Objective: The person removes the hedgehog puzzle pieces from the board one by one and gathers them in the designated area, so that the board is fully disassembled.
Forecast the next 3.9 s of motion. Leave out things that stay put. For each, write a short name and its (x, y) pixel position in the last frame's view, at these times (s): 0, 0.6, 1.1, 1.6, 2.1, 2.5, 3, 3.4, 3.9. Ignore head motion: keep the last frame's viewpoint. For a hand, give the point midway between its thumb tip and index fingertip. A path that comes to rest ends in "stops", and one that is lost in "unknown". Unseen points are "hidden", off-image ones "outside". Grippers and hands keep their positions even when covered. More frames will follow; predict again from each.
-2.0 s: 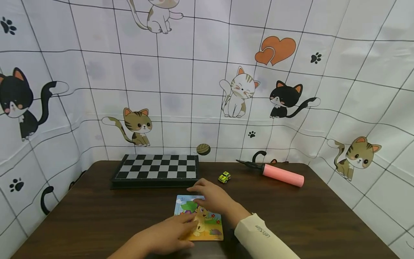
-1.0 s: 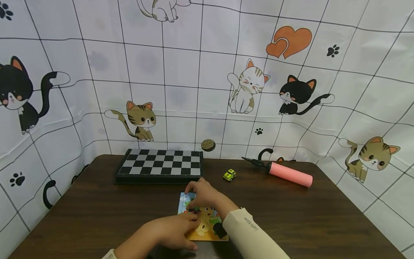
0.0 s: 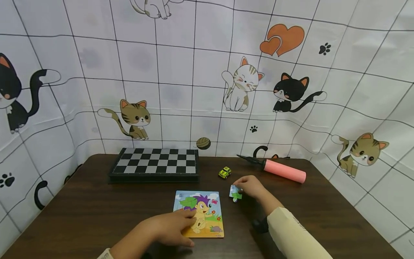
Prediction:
puzzle piece with green leaves and purple spikes: (197, 198) (197, 198) (197, 198) (197, 198) (197, 197) (197, 197) (199, 195) (234, 191) (254, 194)
right hand: (232, 185) (233, 180) (197, 196) (190, 200) (190, 201) (190, 199) (196, 186) (229, 182) (248, 186)

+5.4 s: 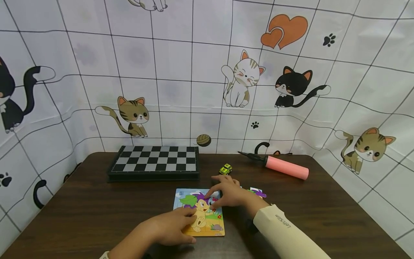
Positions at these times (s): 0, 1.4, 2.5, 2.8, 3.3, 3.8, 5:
puzzle piece with sky and pink butterfly: (214, 197) (214, 198) (282, 194) stops
left hand: (196, 228) (195, 229) (197, 229) (197, 228) (197, 228) (188, 211) (178, 208)
right hand: (205, 202) (206, 188) (272, 183) (272, 184) (268, 181) (216, 187) (177, 209)

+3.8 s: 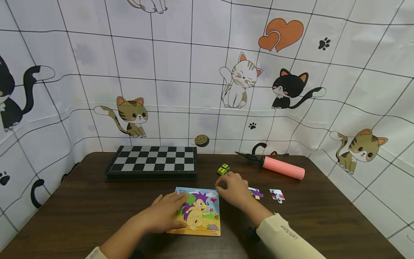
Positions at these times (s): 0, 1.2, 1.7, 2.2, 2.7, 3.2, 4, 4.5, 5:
puzzle piece with red flower and purple spikes: (182, 209) (178, 209) (178, 208) (180, 206) (226, 206) (237, 208) stops
left hand: (187, 210) (177, 207) stops
right hand: (214, 186) (176, 208) (175, 201) (179, 196) (218, 197) (231, 201) (221, 195) (191, 205) (188, 210)

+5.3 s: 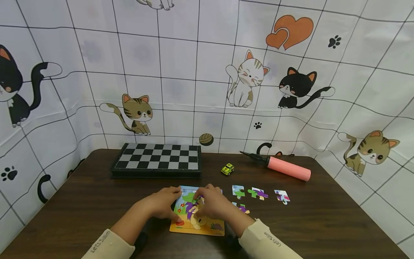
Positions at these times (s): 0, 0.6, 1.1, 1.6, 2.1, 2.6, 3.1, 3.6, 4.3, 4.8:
puzzle piece with hedgehog's cheek and chest: (198, 207) (201, 205) (218, 202) (263, 210) stops
puzzle piece with hedgehog's arm and red flowers: (215, 210) (215, 210) (215, 210) (215, 210) (215, 210) (215, 210) (215, 210) (215, 208) (214, 207) (242, 207)
right hand: (191, 208) (196, 194) (218, 188) (259, 196) (258, 198) (252, 197) (208, 207) (205, 210) (206, 199) (236, 196)

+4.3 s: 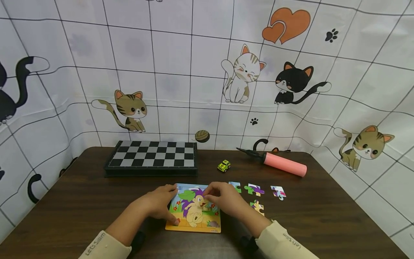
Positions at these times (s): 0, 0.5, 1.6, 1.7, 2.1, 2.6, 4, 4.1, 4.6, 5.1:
puzzle piece with hedgehog's arm and red flowers: (210, 205) (238, 205) (285, 210) stops
yellow puzzle piece with red apples: (175, 222) (175, 222) (175, 222) (175, 222) (175, 222) (175, 222) (177, 216) (177, 214) (222, 212) (238, 226)
right hand: (202, 196) (232, 193) (277, 196) (276, 195) (242, 189) (181, 207) (176, 203) (178, 201) (219, 199) (232, 212)

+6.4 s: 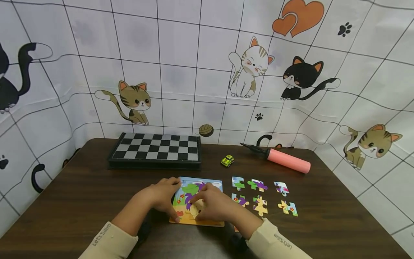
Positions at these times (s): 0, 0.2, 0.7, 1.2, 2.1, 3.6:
yellow puzzle piece with hedgehog's belly and feet: (197, 213) (197, 213) (198, 210) (233, 214) (269, 227) hidden
right hand: (190, 212) (190, 213) (193, 205) (226, 201) (259, 211) (213, 201)

